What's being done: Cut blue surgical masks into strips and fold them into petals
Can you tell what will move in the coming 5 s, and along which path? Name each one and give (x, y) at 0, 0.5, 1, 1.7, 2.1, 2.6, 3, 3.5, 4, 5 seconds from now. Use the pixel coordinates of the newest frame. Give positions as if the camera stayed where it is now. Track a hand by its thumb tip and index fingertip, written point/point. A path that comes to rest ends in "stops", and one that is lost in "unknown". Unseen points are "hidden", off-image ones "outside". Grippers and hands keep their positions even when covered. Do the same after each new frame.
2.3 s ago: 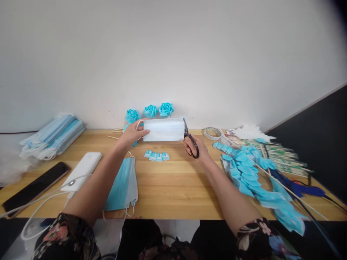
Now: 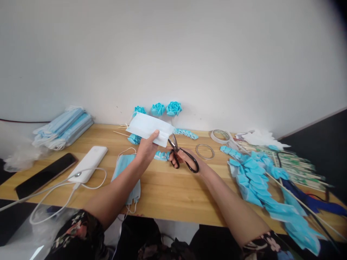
pale blue surgical mask: (150, 129) (156, 132) (162, 136) (151, 133) (149, 132) (177, 149) (176, 154) (168, 149) (171, 155) (178, 155)
black-handled scissors: (178, 152) (187, 146) (189, 145) (186, 147) (192, 147) (195, 142) (197, 142) (193, 143) (200, 137) (201, 141)
right hand: (179, 151)/(168, 151) (188, 140)/(178, 147) (188, 139)/(182, 149) (184, 144)/(175, 143) (190, 149)/(182, 143) (184, 143)/(191, 134) (187, 141)/(189, 135) (186, 141)/(183, 135) (188, 139)/(191, 130) (191, 142)/(191, 134)

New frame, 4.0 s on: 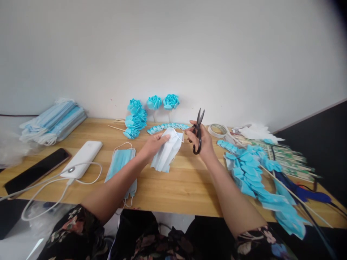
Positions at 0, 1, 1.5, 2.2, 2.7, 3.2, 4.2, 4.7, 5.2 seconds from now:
pale blue surgical mask: (168, 149) (175, 149) (167, 135) (161, 130) (158, 129) (145, 122) (152, 129) (156, 132) (158, 134)
black-handled scissors: (197, 131) (199, 134) (202, 131) (186, 139) (188, 138) (179, 145) (175, 145) (181, 142) (181, 141)
left hand: (172, 136)/(170, 141) (177, 155)/(175, 153) (171, 138)/(170, 135) (169, 134)/(174, 130) (167, 133)/(166, 126) (154, 123)/(151, 118) unknown
right hand: (186, 133)/(189, 124) (188, 136)/(189, 127) (194, 128)/(195, 123) (176, 143)/(177, 134) (178, 139)/(180, 130) (176, 143)/(169, 143) (172, 142)/(165, 144) (178, 137)/(174, 145) (178, 137)/(176, 146)

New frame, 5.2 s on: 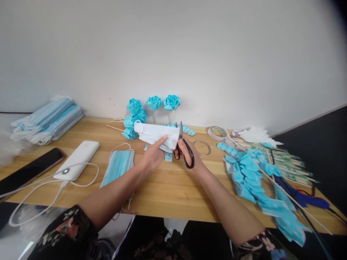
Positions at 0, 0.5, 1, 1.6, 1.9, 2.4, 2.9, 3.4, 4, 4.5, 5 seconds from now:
pale blue surgical mask: (158, 135) (159, 135) (158, 136) (150, 125) (148, 121) stops
black-handled scissors: (182, 143) (182, 143) (182, 144) (179, 147) (177, 149) stops
left hand: (169, 136)/(172, 137) (168, 135)/(171, 135) (168, 135)/(171, 135) (160, 128)/(158, 124) stops
right hand: (179, 139)/(177, 148) (178, 139)/(177, 148) (178, 139)/(177, 148) (176, 144)/(168, 142) (172, 147)/(165, 145) (170, 148)/(163, 147) stops

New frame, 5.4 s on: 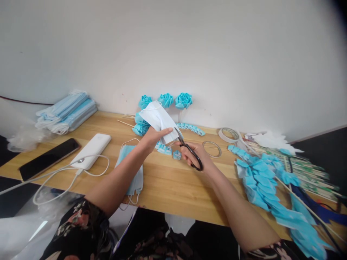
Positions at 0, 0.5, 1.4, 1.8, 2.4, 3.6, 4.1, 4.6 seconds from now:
pale blue surgical mask: (159, 121) (161, 121) (163, 123) (163, 123) (163, 121) (167, 126) stops
left hand: (173, 128)/(170, 122) (175, 131)/(171, 121) (177, 132)/(173, 122) (176, 132)/(173, 122) (175, 129)/(173, 123) (180, 135)/(176, 129) stops

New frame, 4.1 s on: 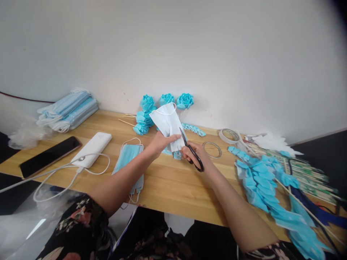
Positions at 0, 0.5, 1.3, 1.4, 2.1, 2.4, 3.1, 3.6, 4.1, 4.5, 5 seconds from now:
pale blue surgical mask: (169, 126) (168, 126) (169, 126) (168, 127) (170, 131) (171, 130) (171, 131) (171, 131) (171, 131) (172, 134) (171, 136)
left hand: (182, 135)/(178, 130) (182, 135)/(178, 129) (174, 126)/(172, 121) (176, 129)/(173, 123) (179, 133)/(175, 129) (180, 132)/(176, 129) (179, 133)/(176, 130) (179, 133)/(176, 129) (179, 133)/(176, 129) (167, 123)/(163, 117) (151, 111)/(161, 119)

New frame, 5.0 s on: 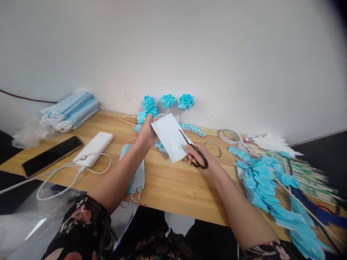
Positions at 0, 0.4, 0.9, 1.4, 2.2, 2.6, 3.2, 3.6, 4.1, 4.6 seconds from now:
pale blue surgical mask: (171, 136) (174, 133) (174, 132) (161, 123) (174, 135) (176, 136) stops
left hand: (152, 111)/(161, 119) (165, 117)/(177, 121) (180, 134)/(179, 131) (167, 123)/(164, 120) (181, 135)/(179, 134) (184, 138)/(182, 134) stops
right hand: (184, 145)/(190, 158) (188, 141)/(190, 157) (185, 144)/(187, 152) (189, 149)/(185, 153) (190, 145)/(189, 153) stops

